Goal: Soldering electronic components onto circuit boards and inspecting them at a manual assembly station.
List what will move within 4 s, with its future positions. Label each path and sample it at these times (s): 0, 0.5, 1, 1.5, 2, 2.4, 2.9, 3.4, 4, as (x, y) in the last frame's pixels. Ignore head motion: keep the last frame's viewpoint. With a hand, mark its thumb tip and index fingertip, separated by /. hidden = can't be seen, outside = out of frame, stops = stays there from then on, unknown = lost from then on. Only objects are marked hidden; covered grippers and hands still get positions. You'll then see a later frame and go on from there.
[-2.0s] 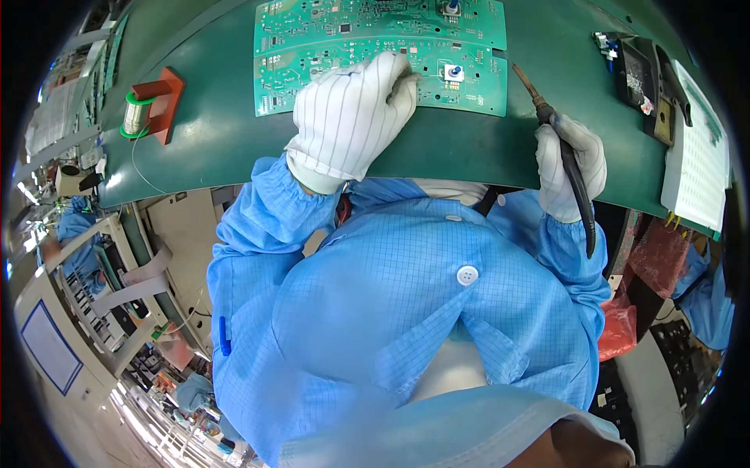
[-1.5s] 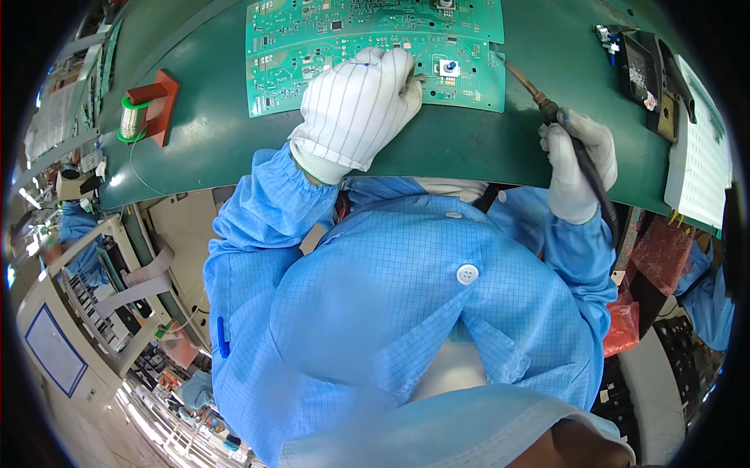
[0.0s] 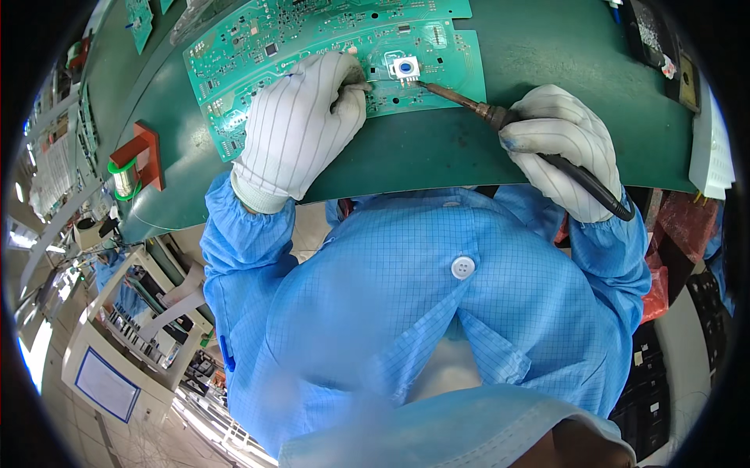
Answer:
soldering iron with black handle: (521, 126) (513, 132) (512, 133) (511, 134) (502, 136) (503, 138) (509, 140) (599, 125) (686, 107)
thin solder wire: (381, 81) (384, 85) (386, 83) (385, 83) (385, 83) (391, 84) (391, 83) (404, 83) hidden
left hand: (352, 86)/(349, 77) (364, 93)/(356, 82) (370, 90)/(355, 83) (369, 89)/(356, 82) (369, 90)/(359, 82) (373, 89)/(363, 81) (376, 90)/(365, 82) (390, 90)/(379, 81) (458, 104)/(457, 89)
right hand: (511, 157)/(511, 137) (509, 157)/(503, 139) (506, 159)/(494, 141) (505, 161)/(499, 143) (500, 158)/(493, 143) (500, 159)/(490, 144) (503, 156)/(495, 148) (592, 135)/(595, 118) (684, 124)/(692, 117)

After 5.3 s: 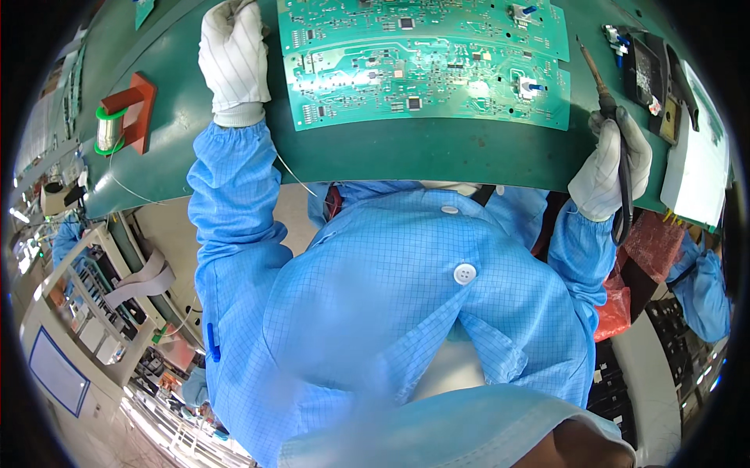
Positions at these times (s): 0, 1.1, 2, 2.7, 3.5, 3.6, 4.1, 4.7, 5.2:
green circuit board panel with cream underside: (429, 47) (429, 47) (449, 59) (445, 60) (450, 60) (455, 62) (497, 61) (473, 90) (470, 96)
soldering iron with black handle: (612, 117) (615, 112) (637, 120) (690, 156) (683, 96) stops
thin solder wire: (281, 161) (275, 143) (273, 108) (270, 109) (266, 110) (269, 109) (293, 71) (326, 28) (328, 32)
left hand: (252, 3)/(247, 1) outside/(263, 13) (289, 24)/(269, 11) (272, 27)/(256, 8) (281, 40)/(253, 29) (287, 31)/(258, 22) (276, 94)/(215, 104) (333, 65)/(323, 48) (334, 66)/(319, 46)
right hand: (612, 125)/(619, 111) (610, 126)/(617, 111) (629, 128)/(642, 124) (702, 190)/(698, 164) (682, 144)/(699, 133) (676, 139)/(694, 129) (606, 113)/(609, 105) (603, 128)/(593, 99) (597, 125)/(593, 99)

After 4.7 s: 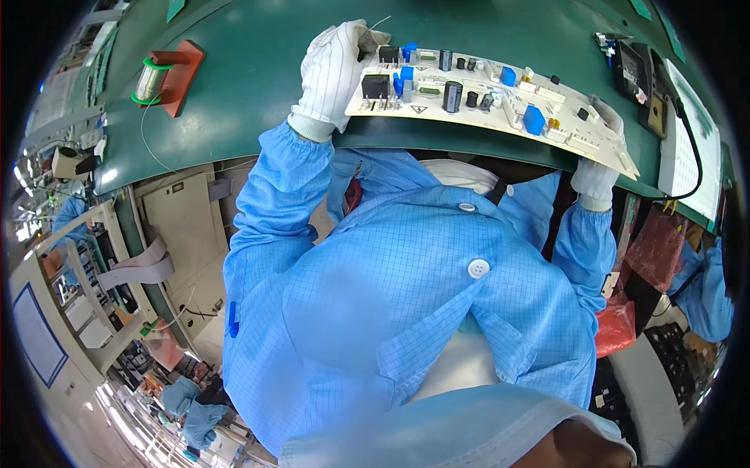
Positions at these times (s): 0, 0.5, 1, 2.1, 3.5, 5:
green circuit board panel with cream underside: (492, 96) (489, 101) (486, 101) (547, 104) outside hidden
thin solder wire: (380, 22) (380, 26) (378, 27) (391, 7) (228, 22) (233, 193)
left hand: (381, 54)/(375, 38) (382, 55)/(371, 37) (377, 56)/(369, 31) (415, 49)/(387, 32) outside (188, 163)/(202, 168)
right hand: (603, 120)/(593, 100) (598, 120)/(593, 100) (591, 118)/(590, 101) (616, 126)/(611, 103) unknown

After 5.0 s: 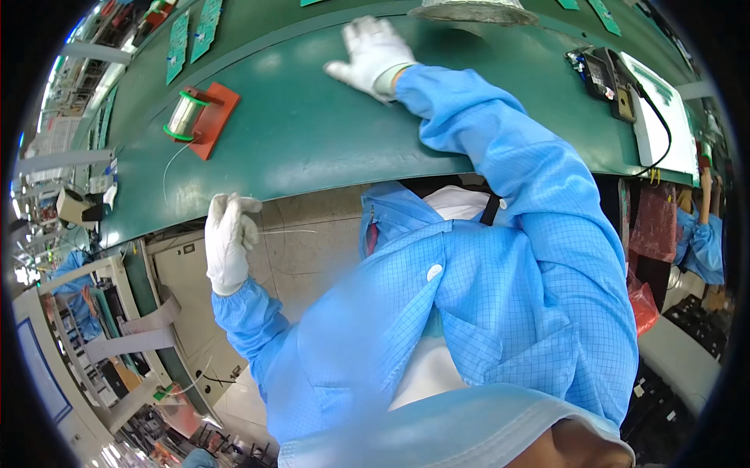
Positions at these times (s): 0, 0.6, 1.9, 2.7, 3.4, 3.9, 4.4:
thin solder wire: (281, 232) (241, 249) (566, 134) (574, 138) (588, 146) (589, 141) (573, 127)
green circuit board panel with cream underside: hidden hidden (601, 277) (595, 285) (637, 301) (657, 348) (682, 273)
left hand: (234, 198)/(245, 207) (176, 268)/(198, 261) (564, 130)/(562, 126) (574, 136)/(570, 134) (587, 143)/(579, 140) (588, 140)/(576, 133) (566, 128)/(559, 120)
right hand: (329, 69)/(351, 32) (272, 74)/(289, 58) (618, 272)/(617, 274) (594, 278)/(593, 278) (660, 307)/(658, 303) (676, 353)/(675, 348) (715, 294)/(720, 283)

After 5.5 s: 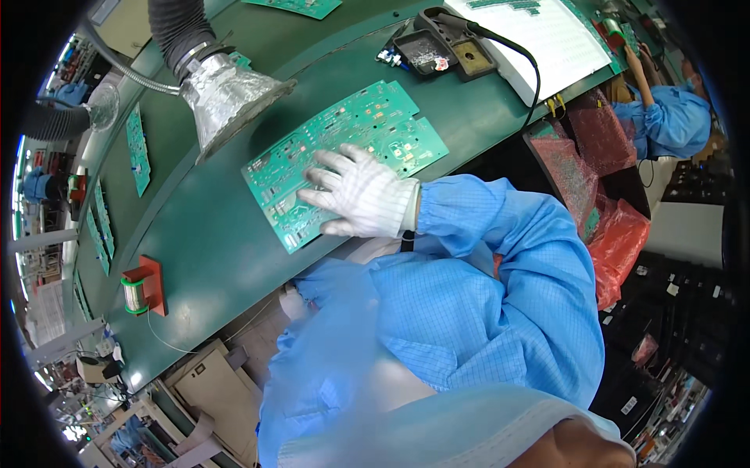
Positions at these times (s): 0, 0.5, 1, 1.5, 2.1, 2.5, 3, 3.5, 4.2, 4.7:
thin solder wire: (246, 324) hidden hidden hidden (256, 323) (260, 320) (233, 324) (258, 252) (316, 137) (319, 145)
green circuit board panel with cream underside: (346, 158) (287, 188) stops
rotary encoder with blue shaft: hidden hidden hidden hidden (350, 138) (365, 118) (366, 131) (348, 170) hidden hidden
rotary encoder with blue shaft: hidden hidden hidden hidden (352, 146) (366, 125) (367, 137) (335, 181) (312, 159) (312, 160)
left hand: (289, 284)/(292, 284) (293, 295)/(294, 297) (294, 301)/(295, 302) (302, 294)/(298, 292) (296, 283)/(294, 287) (294, 284)/(297, 292) (299, 307)/(291, 305) (362, 188)/(318, 178) (332, 173)/(309, 166) (326, 162)/(315, 150)
right hand: (330, 227)/(305, 191) outside (479, 12)/(488, 9) outside (361, 139)/(362, 133) (377, 117)/(373, 115) (370, 125)/(363, 135) (359, 159)/(342, 169) (307, 136)/(302, 128) (312, 140)/(308, 129)

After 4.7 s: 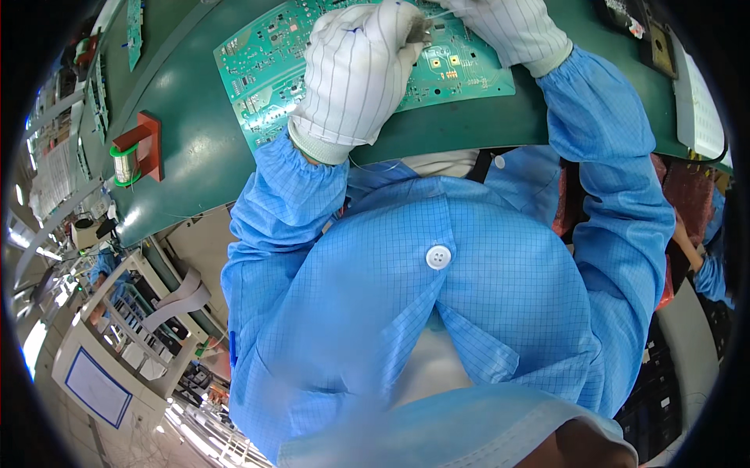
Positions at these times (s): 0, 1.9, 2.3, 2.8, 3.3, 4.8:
soldering iron with black handle: hidden hidden (542, 68) (523, 65) (519, 63) (515, 65)
thin solder wire: (437, 15) outside outside outside outside outside
rotary encoder with blue shaft: (418, 33) (455, 88) stops
left hand: (435, 42)/(430, 20) (330, 17)/(337, 3) outside outside outside (447, 16)/outside

